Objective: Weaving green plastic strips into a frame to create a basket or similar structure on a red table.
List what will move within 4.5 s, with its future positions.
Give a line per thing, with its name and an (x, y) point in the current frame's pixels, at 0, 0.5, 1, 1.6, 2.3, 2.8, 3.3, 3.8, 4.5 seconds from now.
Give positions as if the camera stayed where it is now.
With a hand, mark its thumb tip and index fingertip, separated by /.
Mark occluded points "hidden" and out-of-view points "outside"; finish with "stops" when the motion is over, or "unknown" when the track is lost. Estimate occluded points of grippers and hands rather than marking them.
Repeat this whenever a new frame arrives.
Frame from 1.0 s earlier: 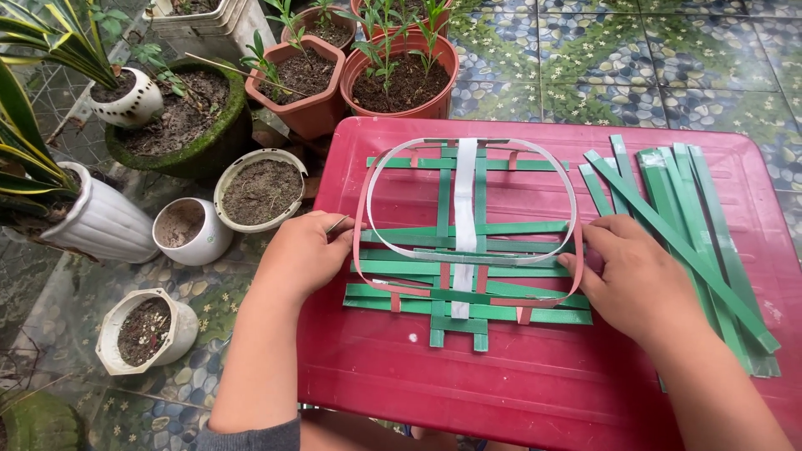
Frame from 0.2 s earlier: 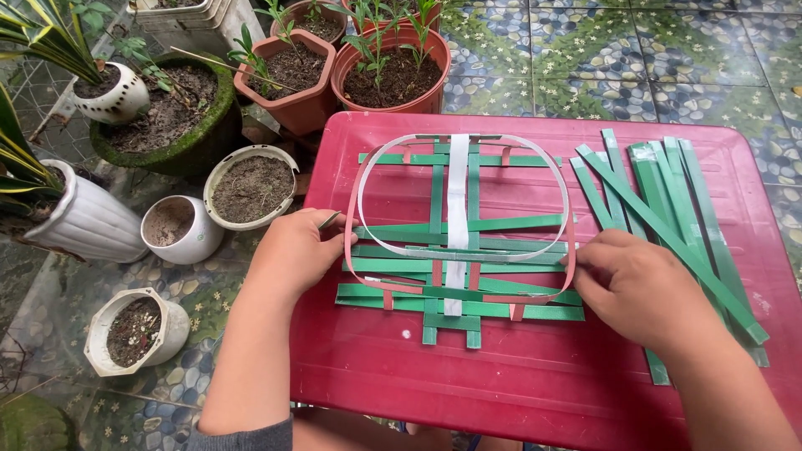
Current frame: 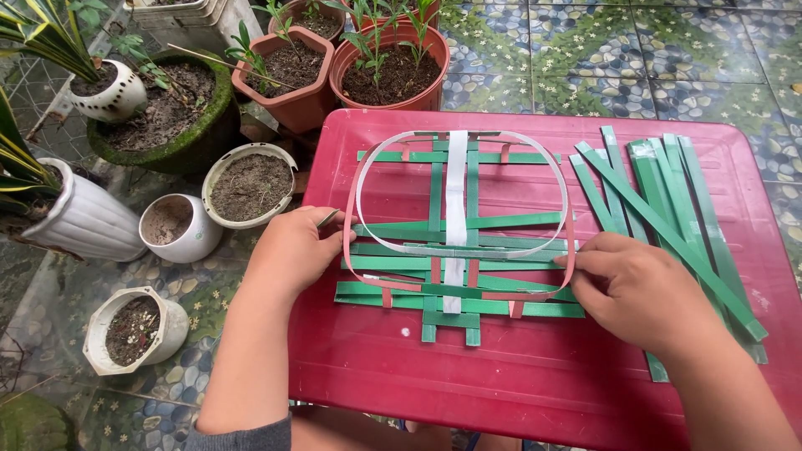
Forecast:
left hand: (345, 236)/(355, 237) (345, 236)/(355, 233) (350, 292)/(335, 267) (346, 259)/(343, 264) (346, 248)/(343, 255) (343, 260)/(352, 266) (354, 253)/(354, 258) (355, 252)/(348, 258) (353, 253)/(354, 222)
right hand: (580, 275)/(566, 282) (564, 294)/(564, 290) (565, 290)/(569, 293) (566, 278)/(575, 290) stops

